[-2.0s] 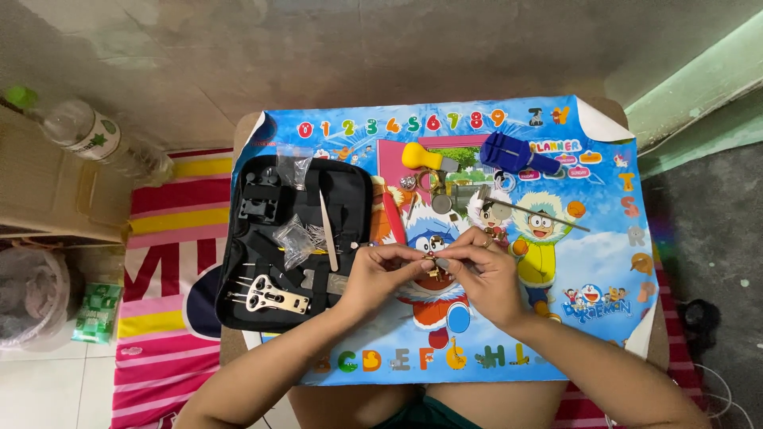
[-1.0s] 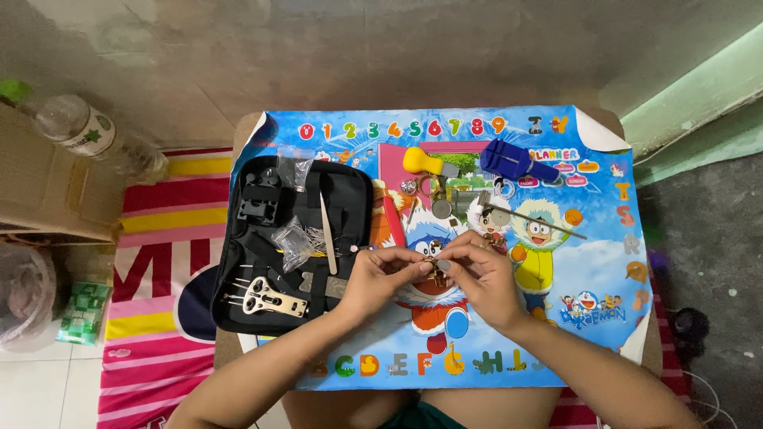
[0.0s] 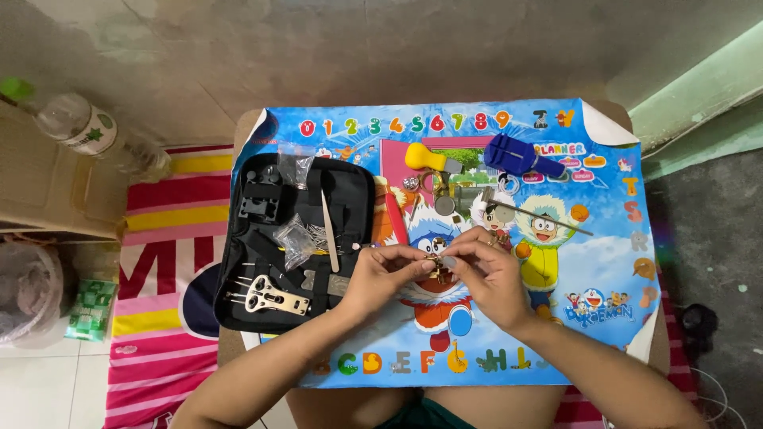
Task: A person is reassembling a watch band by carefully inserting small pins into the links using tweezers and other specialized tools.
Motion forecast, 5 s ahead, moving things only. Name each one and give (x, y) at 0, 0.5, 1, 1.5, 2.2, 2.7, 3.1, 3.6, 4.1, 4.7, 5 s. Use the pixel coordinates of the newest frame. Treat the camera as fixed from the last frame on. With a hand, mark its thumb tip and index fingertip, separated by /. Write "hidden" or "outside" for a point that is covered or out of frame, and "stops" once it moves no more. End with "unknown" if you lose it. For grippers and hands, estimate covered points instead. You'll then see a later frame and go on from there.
right hand: (450, 256)/(442, 257) (446, 260)/(440, 258) (448, 260)/(440, 260) (450, 260)/(441, 259) (450, 265)/(441, 260) (448, 264)/(439, 259) (449, 261)/(441, 238) (441, 264)/(433, 252) (439, 263)/(436, 251) stops

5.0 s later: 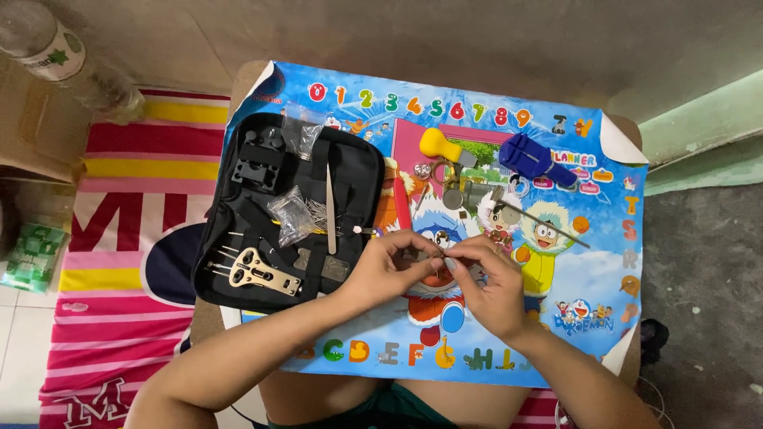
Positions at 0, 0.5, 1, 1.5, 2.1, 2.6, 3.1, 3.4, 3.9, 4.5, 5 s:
small metal watch band section: (441, 259) (428, 261) (432, 261) (430, 260) (423, 265) (423, 266) (422, 266) (422, 261) (424, 254) (416, 248) (421, 245)
thin metal spring bar tool: (545, 224) (545, 224) (531, 211) (484, 246) (479, 251) (479, 250) (479, 250) (525, 208) (526, 204) (528, 211) (528, 211)
left hand: (438, 269)/(438, 259) (431, 265)/(434, 257) (430, 263)/(429, 258) (422, 264)/(422, 260) (417, 265)/(417, 260) (416, 268)/(416, 262) (415, 269)/(416, 260) (417, 267)/(419, 254) (426, 258)/(419, 256) (409, 251)/(401, 254) (410, 249)/(402, 254)
right hand: (454, 258)/(445, 253) (445, 261)/(440, 257) (548, 232)/(547, 206) (500, 247)/(485, 242) (494, 256)/(480, 248) (492, 252)/(478, 246) (489, 253)/(475, 249) (529, 220)/(519, 212) (531, 214)/(526, 208) (456, 239)/(454, 241) (449, 247)/(448, 241)

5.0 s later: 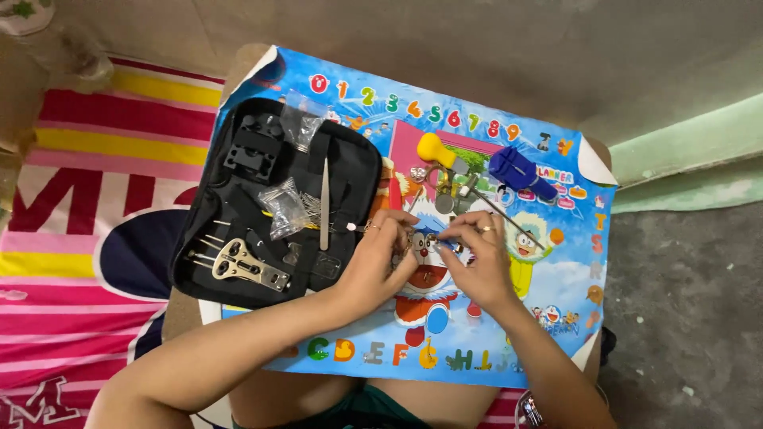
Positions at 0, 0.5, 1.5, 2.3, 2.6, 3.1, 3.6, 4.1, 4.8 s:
small metal watch band section: (421, 245) (415, 245) (431, 254) (429, 256) stops
left hand: (409, 249)/(402, 254) (415, 251)/(410, 243) (431, 263)/(433, 257) (432, 262)/(432, 255) (430, 261)/(435, 254) (430, 262)/(436, 254) (433, 264)/(438, 259) stops
right hand: (440, 249)/(441, 242) (433, 246)/(428, 240) (451, 250)/(438, 247) (448, 253)/(435, 250) (446, 256)/(438, 256) (459, 246)/(451, 246) (455, 234)/(450, 232) (459, 236)/(454, 242) (450, 257)/(437, 255)

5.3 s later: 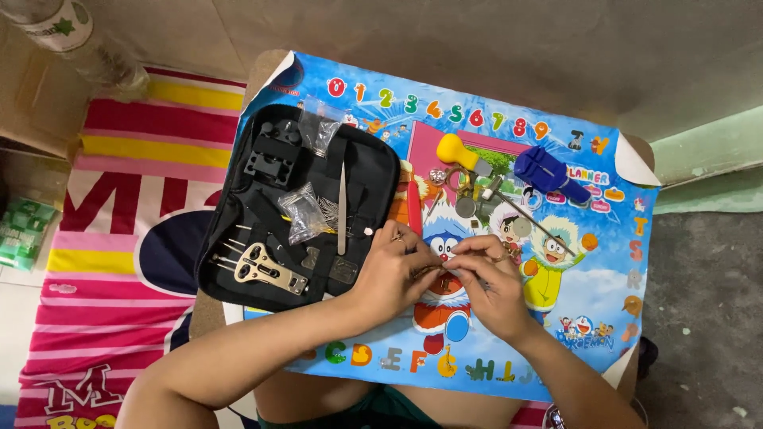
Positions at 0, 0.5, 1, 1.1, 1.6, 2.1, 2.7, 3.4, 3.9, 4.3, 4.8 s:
thin metal spring bar tool: (535, 224) (535, 224) (535, 224) (535, 224) (535, 224) (535, 224) (535, 224) (519, 239) (487, 263) stops
right hand: (459, 265)/(445, 267) (456, 263)/(442, 263) (460, 262)/(446, 264) (460, 264)/(444, 268) (459, 263)/(445, 264) (451, 265)/(443, 265) (460, 258)/(453, 252) (517, 242)/(506, 234) (485, 265)/(476, 265) stops

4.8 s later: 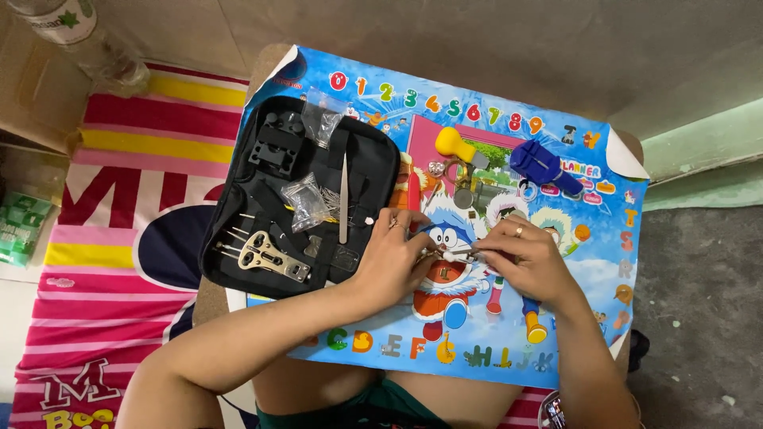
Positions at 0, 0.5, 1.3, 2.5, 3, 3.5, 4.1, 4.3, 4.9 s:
thin metal spring bar tool: (483, 249) (484, 248) (526, 218) stops
right hand: (483, 249)/(474, 248) (484, 249)/(476, 247) (495, 228)/(492, 226) (463, 253)/(453, 249) (454, 248)/(450, 252) (452, 250)/(452, 246) (450, 252)/(446, 238) (464, 253)/(458, 237) (457, 252)/(456, 258)

